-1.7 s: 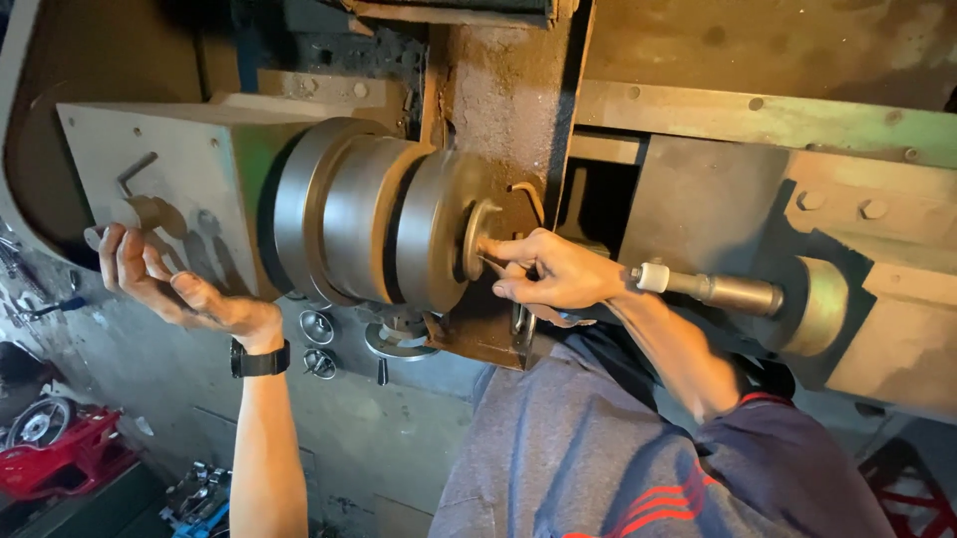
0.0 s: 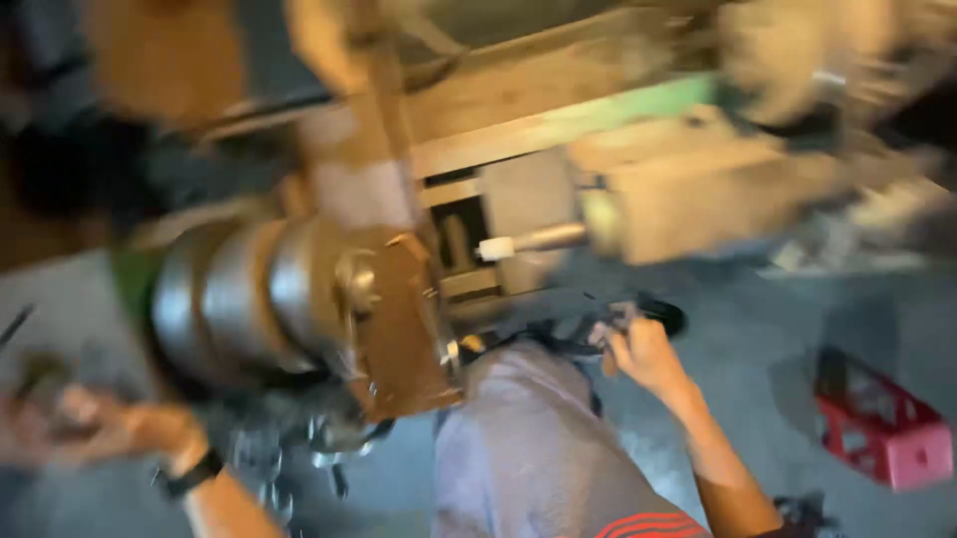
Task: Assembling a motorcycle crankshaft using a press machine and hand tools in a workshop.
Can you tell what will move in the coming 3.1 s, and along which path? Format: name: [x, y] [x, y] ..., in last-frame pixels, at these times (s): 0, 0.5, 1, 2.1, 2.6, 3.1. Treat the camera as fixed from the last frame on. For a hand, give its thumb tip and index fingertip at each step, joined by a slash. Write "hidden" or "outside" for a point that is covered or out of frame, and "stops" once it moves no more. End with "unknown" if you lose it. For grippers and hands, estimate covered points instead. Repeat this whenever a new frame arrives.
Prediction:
round steel chuck with crank half: [257, 299] [257, 299] [257, 299] [263, 292] [287, 270] [273, 275]
steel wrench: [444, 338] [444, 338] [444, 338] hidden [434, 328] [419, 350]
small thin metal tool: [610, 312] [805, 286] [742, 307] hidden hidden hidden
right hand: [604, 328]/[604, 337] [806, 287]/[822, 278] [757, 280]/[752, 288] [440, 304]/[437, 304] [423, 321]/[429, 320] [405, 323]/[397, 323]

